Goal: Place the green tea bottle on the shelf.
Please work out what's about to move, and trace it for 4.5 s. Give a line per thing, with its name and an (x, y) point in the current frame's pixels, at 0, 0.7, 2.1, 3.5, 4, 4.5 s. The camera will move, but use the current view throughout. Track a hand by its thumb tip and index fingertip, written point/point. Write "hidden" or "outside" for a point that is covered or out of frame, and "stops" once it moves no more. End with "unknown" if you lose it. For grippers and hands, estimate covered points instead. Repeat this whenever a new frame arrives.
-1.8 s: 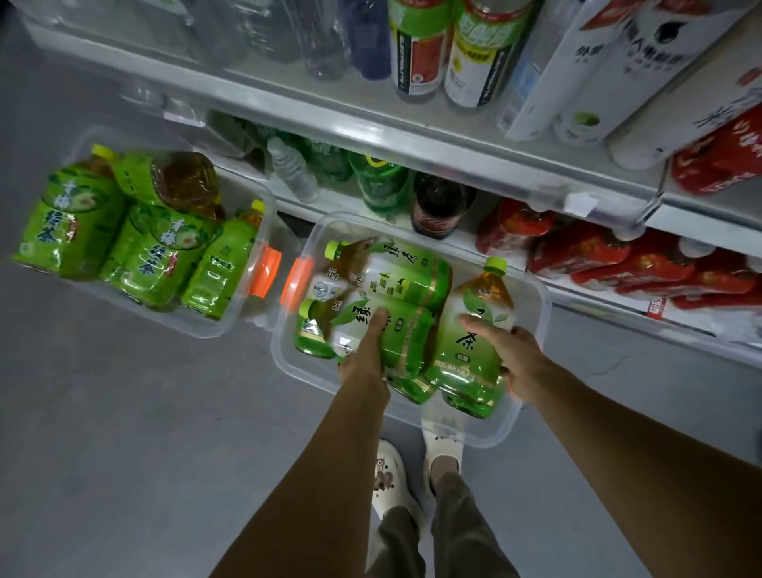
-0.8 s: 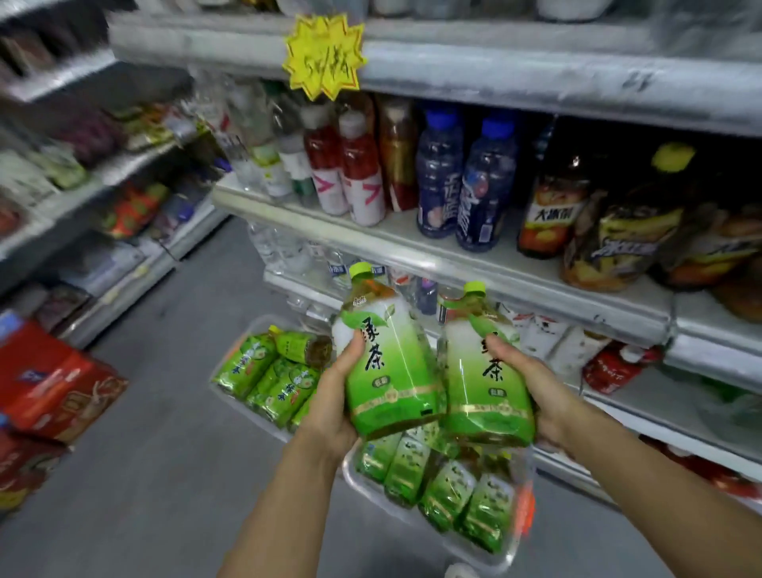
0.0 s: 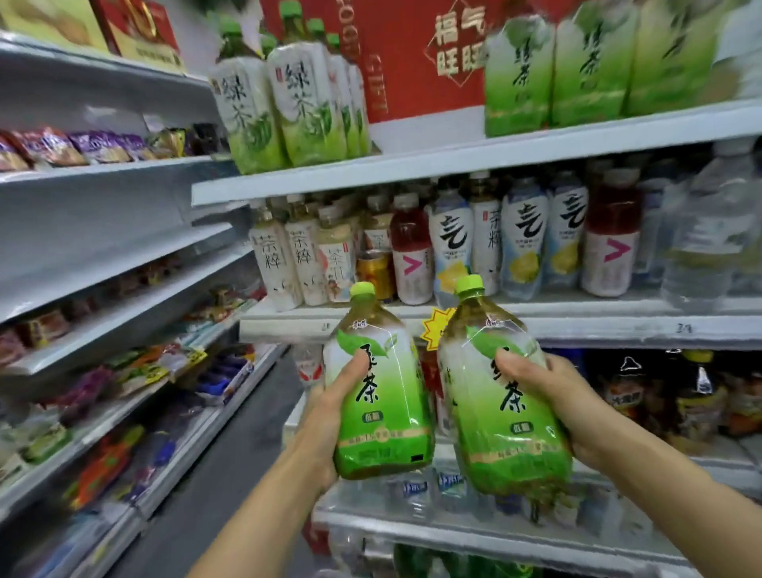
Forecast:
green tea bottle: (375, 393) (371, 190) (387, 93) (378, 89) (381, 77) (387, 82)
green tea bottle: (500, 393) (491, 146) (490, 54) (441, 69) stops
left hand: (377, 356)/(381, 365) (367, 149)/(381, 168) (378, 44)/(401, 63) (365, 43)/(390, 64) (401, 53)/(348, 45) (387, 93)/(342, 69)
right hand: (494, 372)/(483, 370) (491, 108)/(481, 126) (462, 78)/(512, 48) (458, 112)/(446, 62) (458, 104)/(450, 55) (460, 101)/(453, 58)

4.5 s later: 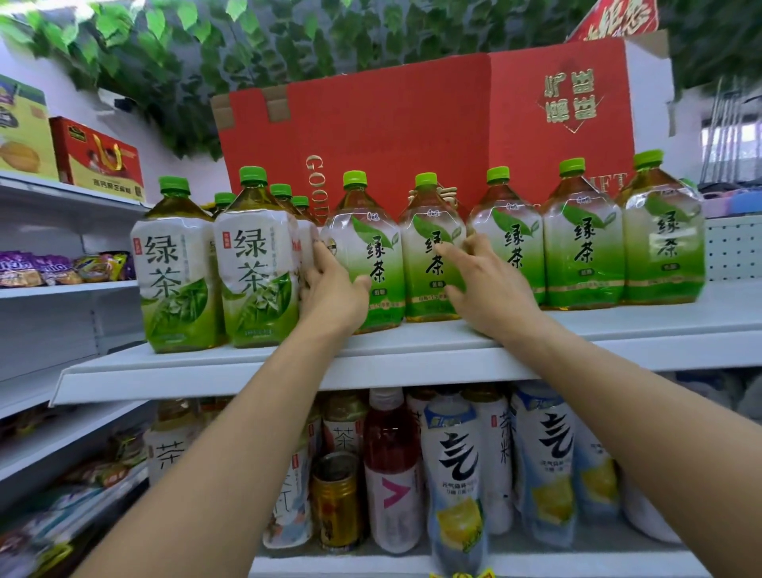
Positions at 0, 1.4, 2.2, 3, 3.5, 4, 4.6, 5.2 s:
left hand: (363, 269)/(310, 239) (385, 299)/(331, 259) outside outside outside outside outside outside
right hand: (449, 283)/(438, 239) (452, 291)/(440, 274) outside outside outside outside outside outside

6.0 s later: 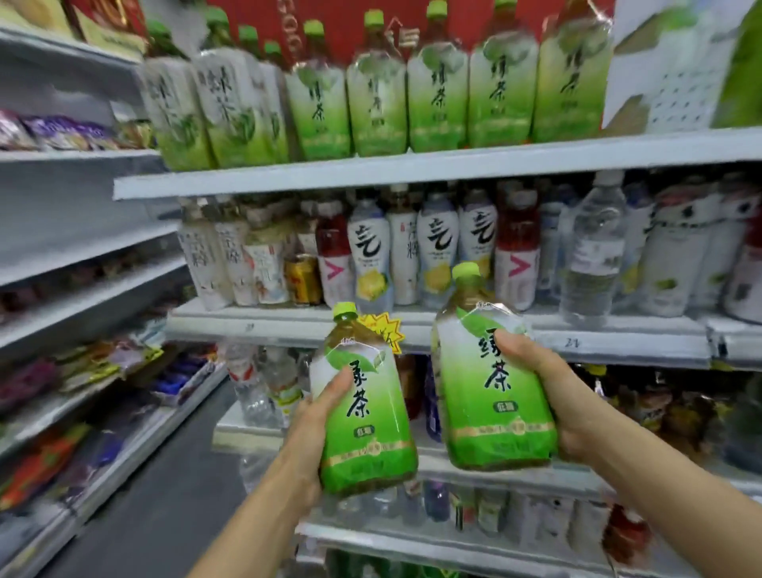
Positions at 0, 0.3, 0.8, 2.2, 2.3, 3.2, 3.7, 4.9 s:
green tea bottle: (361, 405) (296, 314) (238, 252) (234, 210) (252, 203) (367, 60) (367, 88) hidden
green tea bottle: (491, 375) (388, 229) (294, 51) (236, 74) (236, 74) (273, 78) (276, 81) hidden
left hand: (366, 374)/(367, 381) (293, 279)/(311, 292) (219, 215)/(255, 234) (215, 177)/(248, 183) (240, 176)/(263, 179) (336, 142)/(250, 74) (337, 145)/(253, 76) (479, 568)/(461, 535)
right hand: (500, 357)/(458, 360) (399, 207)/(383, 221) (280, 19)/(319, 31) (206, 218)/(225, 207) (223, 217)/(241, 205) (332, 75)/(382, 55) (331, 103)/(406, 80) (563, 561)/(560, 531)

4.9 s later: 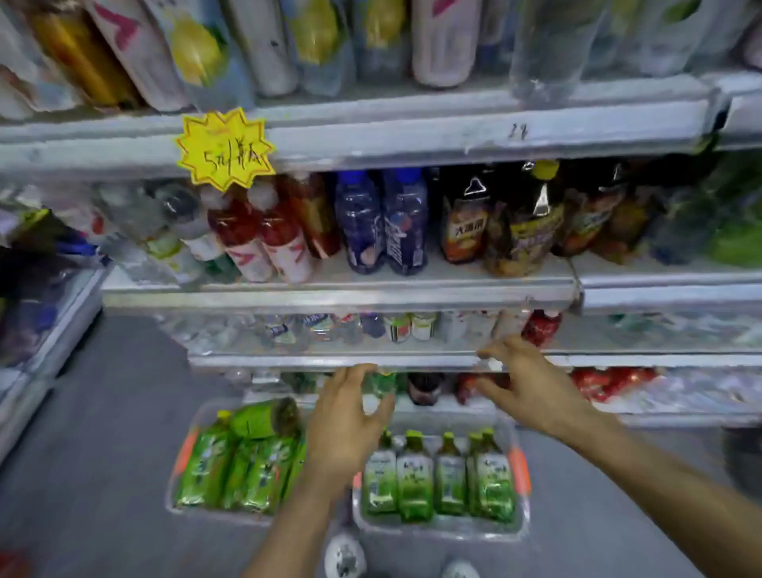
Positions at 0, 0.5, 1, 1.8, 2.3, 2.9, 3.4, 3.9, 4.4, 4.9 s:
green tea bottle: (380, 477) (380, 477) (383, 462) (391, 473) (385, 441) (373, 379) (222, 96) outside outside outside
green tea bottle: (414, 479) (414, 479) (412, 466) (438, 476) (449, 443) (504, 367) hidden hidden hidden hidden
left hand: (392, 396)/(376, 368) (402, 489)/(378, 470) (395, 482)/(367, 464) (409, 480)/(372, 447) (398, 447)/(373, 421) (392, 343)/(351, 320) outside/(186, 1) outside unknown
right hand: (474, 380)/(477, 351) (457, 501)/(465, 492) (392, 485)/(431, 452) (429, 490)/(453, 442) (450, 463)/(453, 427) (495, 352)/(486, 302) unknown

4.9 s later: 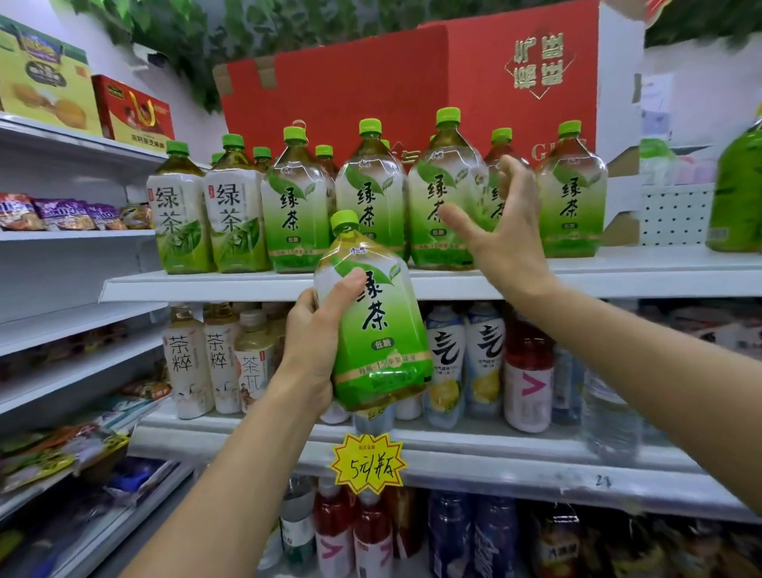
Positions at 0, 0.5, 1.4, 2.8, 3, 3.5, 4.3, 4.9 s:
green tea bottle: (371, 319) (490, 260) (562, 182) (604, 149) stops
left hand: (370, 277)/(356, 283) (502, 231)/(428, 223) (486, 258)/(449, 177) (541, 514)/(510, 456) outside outside outside outside
right hand: (436, 206)/(499, 159) (457, 319)/(474, 265) (515, 213)/(574, 173) (605, 516)/(602, 463) outside outside outside outside

